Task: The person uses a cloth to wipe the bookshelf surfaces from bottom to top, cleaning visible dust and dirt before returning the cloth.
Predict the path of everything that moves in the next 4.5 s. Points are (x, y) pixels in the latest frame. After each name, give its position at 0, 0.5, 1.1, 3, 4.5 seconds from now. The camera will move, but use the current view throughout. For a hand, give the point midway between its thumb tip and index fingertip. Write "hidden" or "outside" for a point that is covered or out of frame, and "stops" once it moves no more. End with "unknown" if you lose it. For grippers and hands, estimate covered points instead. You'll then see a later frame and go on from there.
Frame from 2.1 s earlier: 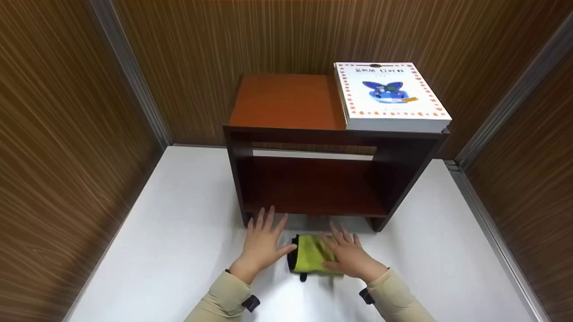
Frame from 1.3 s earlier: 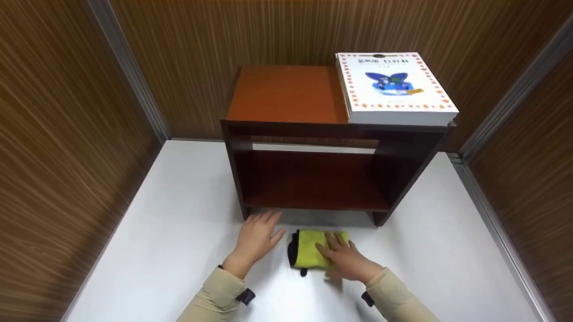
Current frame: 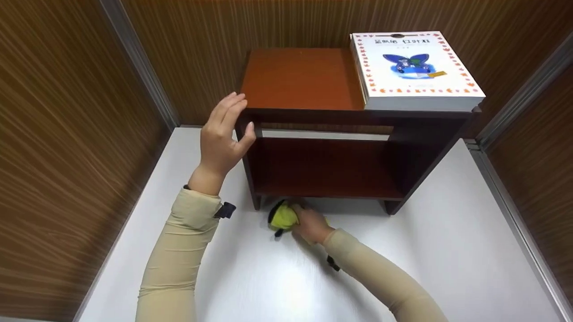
yellow-green cloth with black trim: (285, 217) (270, 215) (260, 215) (264, 211) (259, 213)
right hand: (297, 215) (273, 197) (263, 202) (271, 206) (263, 203)

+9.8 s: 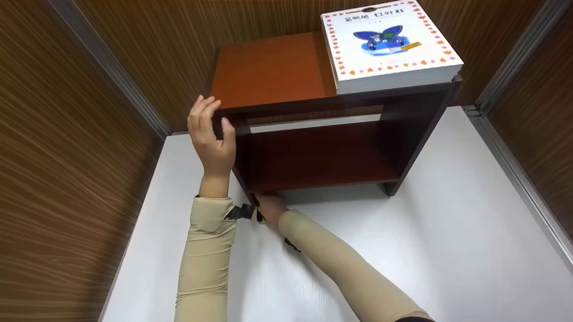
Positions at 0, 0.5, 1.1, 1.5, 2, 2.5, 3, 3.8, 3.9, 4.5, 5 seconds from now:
yellow-green cloth with black trim: (258, 210) (260, 207) (259, 207) (261, 203) (263, 205) (272, 208) (266, 201) (295, 209) (301, 212) (301, 212) (308, 209)
left hand: (227, 109) (228, 109) (229, 110) (228, 110) (227, 110) (228, 110) (229, 109) (228, 109) (228, 109) (231, 110) (331, 219)

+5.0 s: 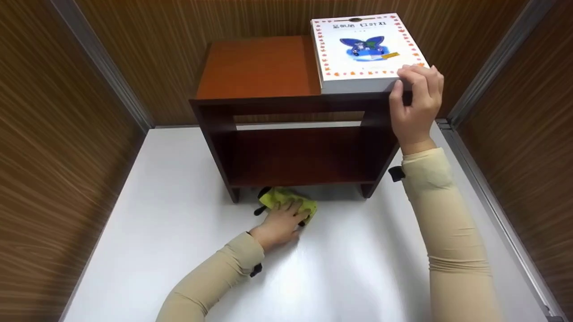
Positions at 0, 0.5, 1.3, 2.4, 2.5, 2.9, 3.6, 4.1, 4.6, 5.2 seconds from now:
yellow-green cloth with black trim: (287, 203) (292, 203) (339, 201) (358, 196) stops
left hand: (310, 218) (320, 211) (346, 209) (362, 199) unknown

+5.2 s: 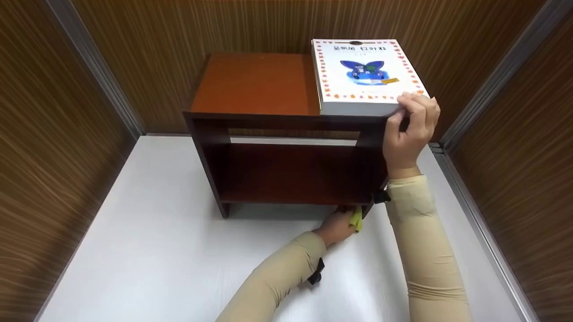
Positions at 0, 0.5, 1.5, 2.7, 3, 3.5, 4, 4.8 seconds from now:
left hand: (363, 213) (360, 219) (356, 221) (358, 220) (358, 218) (354, 216) (352, 217) (357, 223)

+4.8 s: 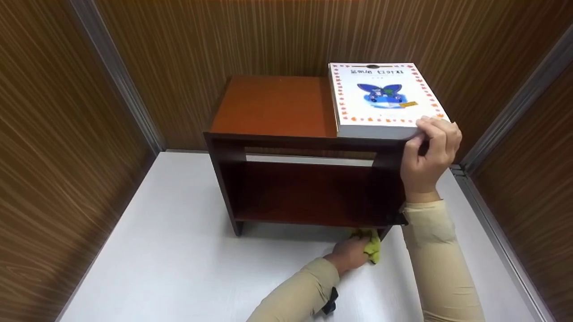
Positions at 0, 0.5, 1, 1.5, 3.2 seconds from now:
left hand: (373, 247) (374, 242) (372, 235) (373, 241) (369, 244)

